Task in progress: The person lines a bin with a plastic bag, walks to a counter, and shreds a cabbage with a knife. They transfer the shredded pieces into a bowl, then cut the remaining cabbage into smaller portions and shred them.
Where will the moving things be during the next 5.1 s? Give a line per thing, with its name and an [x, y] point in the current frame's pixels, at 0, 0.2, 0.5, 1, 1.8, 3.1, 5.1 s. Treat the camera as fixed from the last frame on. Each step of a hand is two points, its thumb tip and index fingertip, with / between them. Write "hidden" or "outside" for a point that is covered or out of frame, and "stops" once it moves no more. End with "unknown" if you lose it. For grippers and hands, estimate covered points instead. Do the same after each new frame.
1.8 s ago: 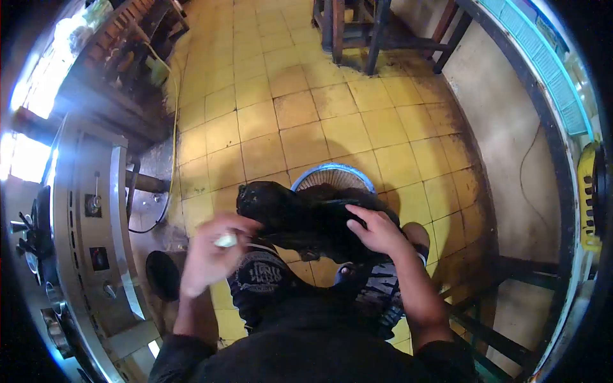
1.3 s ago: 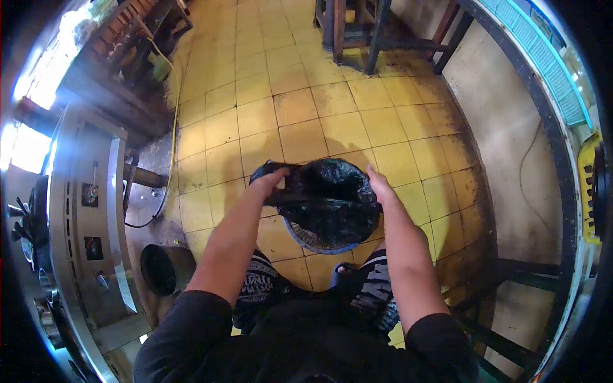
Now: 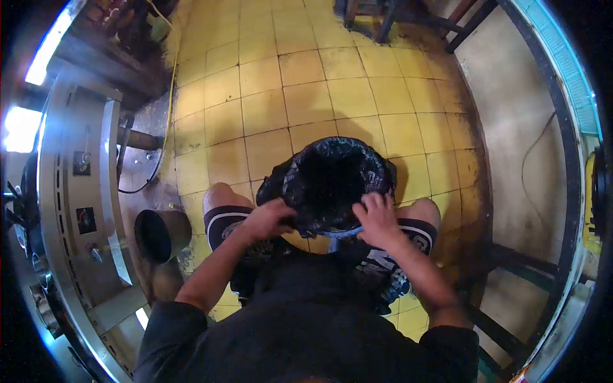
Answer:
black plastic bag: [330, 185] [327, 170] [315, 144] [371, 190] [371, 190] [371, 190] hidden
small blue-rimmed waste bin: [335, 196] [329, 174] [317, 147] [359, 191] [359, 191] [359, 191] hidden
left hand: [290, 228]/[294, 216] [297, 225]/[298, 220] [295, 201]/[300, 194] [288, 141]/[281, 127] [303, 193]/[291, 172] outside outside
right hand: [363, 223]/[360, 209] [358, 209]/[359, 208] [359, 191]/[361, 188] [365, 175]/[366, 175] [396, 219]/[392, 222] outside outside

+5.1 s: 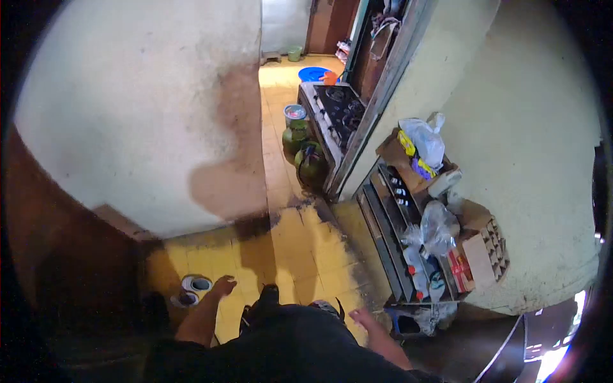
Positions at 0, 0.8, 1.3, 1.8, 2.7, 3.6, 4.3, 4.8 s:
left hand: [235, 282]/[237, 281] [278, 160]/[274, 162] [253, 103]/[250, 106] [240, 68]/[239, 71] [257, 38]/[257, 39] [315, 36]/[314, 37] [315, 49]/[315, 50] [301, 56]/[302, 58]
right hand: [350, 312]/[351, 313] [333, 140]/[332, 142] [322, 122]/[322, 125] [291, 90]/[293, 93] [292, 72]/[290, 72] [299, 67]/[298, 69] [276, 47]/[275, 50] [257, 52]/[256, 54]

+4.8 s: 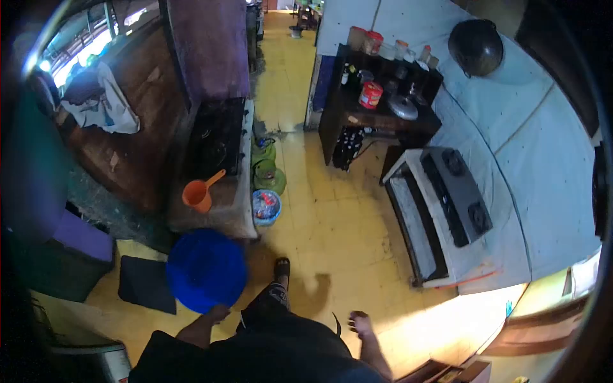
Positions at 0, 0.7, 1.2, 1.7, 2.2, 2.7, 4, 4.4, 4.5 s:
left hand: [232, 313]/[230, 311] [289, 143]/[288, 146] [267, 145]/[269, 150] [278, 52]/[277, 53] [266, 54]/[264, 56] [256, 54]/[255, 55] [301, 23]/[300, 23] [330, 13]/[329, 14] [335, 16]/[337, 17]
right hand: [351, 314]/[349, 314] [376, 248]/[379, 249] [339, 111]/[338, 115] [325, 84]/[326, 88] [303, 64]/[303, 67] [304, 65]/[303, 66] [331, 24]/[337, 25] stops

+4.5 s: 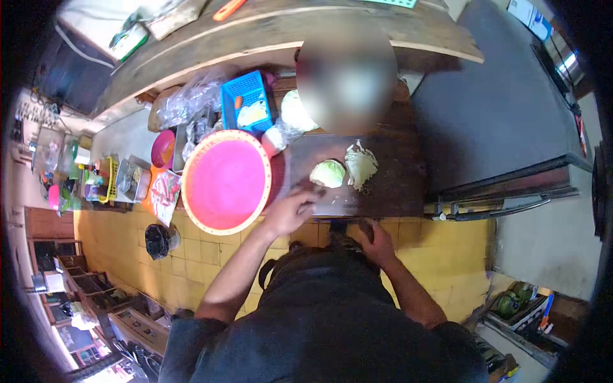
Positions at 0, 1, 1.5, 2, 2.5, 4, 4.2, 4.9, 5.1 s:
kitchen knife: [332, 202] [349, 176] [348, 179] [347, 165] [340, 167] [338, 167] stops
left hand: [314, 210]/[316, 201] [335, 182]/[342, 168] [333, 185]/[338, 169] [329, 183]/[336, 168] [331, 183]/[336, 167] [330, 187]/[328, 171] [330, 184]/[330, 168] [326, 182]/[329, 171] [325, 184]/[328, 172]
right hand: [361, 234]/[366, 221] [351, 203]/[358, 199] [345, 202]/[351, 197] [348, 191]/[353, 185] [344, 197]/[349, 191] [343, 202]/[348, 193] [344, 197]/[350, 187] [345, 199]/[351, 189] [344, 202]/[349, 194]

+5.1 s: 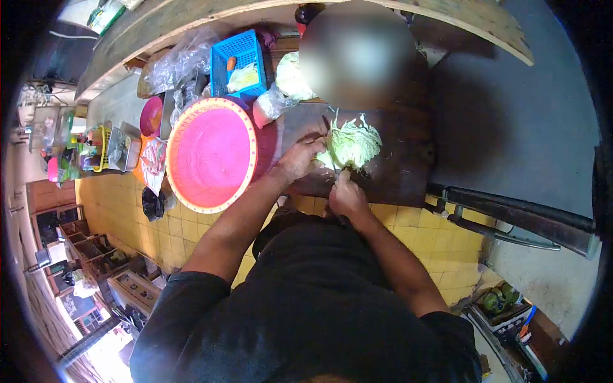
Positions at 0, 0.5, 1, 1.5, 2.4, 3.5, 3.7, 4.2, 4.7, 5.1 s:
kitchen knife: [331, 146] [332, 146] [330, 147] [326, 146] [321, 146] [327, 154] [324, 153] [321, 152] [317, 146] [314, 149]
left hand: [319, 164]/[323, 151] [316, 164]/[324, 149] [317, 165]/[322, 152] [312, 163]/[318, 151] [311, 166]/[313, 156] [318, 166]/[320, 153] [314, 166]/[320, 155] [311, 161]/[315, 154] [310, 159]/[312, 155] [308, 163]/[309, 159]

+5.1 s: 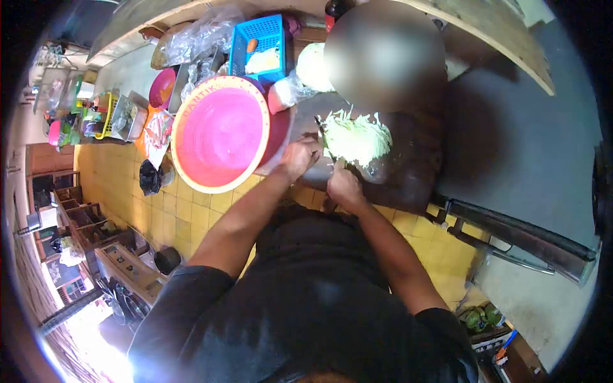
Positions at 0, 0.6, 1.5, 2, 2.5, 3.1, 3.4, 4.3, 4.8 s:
kitchen knife: [326, 142] [326, 148] [355, 105] [349, 115] [332, 156] [349, 165] [340, 165] [342, 172] [318, 176]
pile of shredded cabbage: [359, 138] [359, 138] [359, 138] [347, 150] [336, 185] [340, 188] [326, 209] [323, 204] [295, 215]
pink colander bowl with orange rim: [220, 134] [220, 134] [200, 195] [292, 215] [313, 203] [318, 205] [314, 209] [314, 202] [276, 217]
dark cutting board: [349, 141] [344, 143] [338, 150] stops
left hand: [318, 155]/[320, 151] [278, 194]/[280, 178] [218, 249]/[217, 240] [296, 248]/[291, 242] [311, 233]/[309, 229] [309, 234]/[310, 235] [306, 238]/[306, 230] [302, 228]/[300, 226] [286, 251]/[287, 245]
right hand: [337, 176]/[341, 170] [331, 184]/[339, 175] [373, 118]/[372, 110] [371, 121]/[369, 110] [355, 160]/[344, 155] [376, 187]/[376, 178] [364, 190]/[360, 178] [358, 206]/[357, 192] [341, 194]/[336, 179]

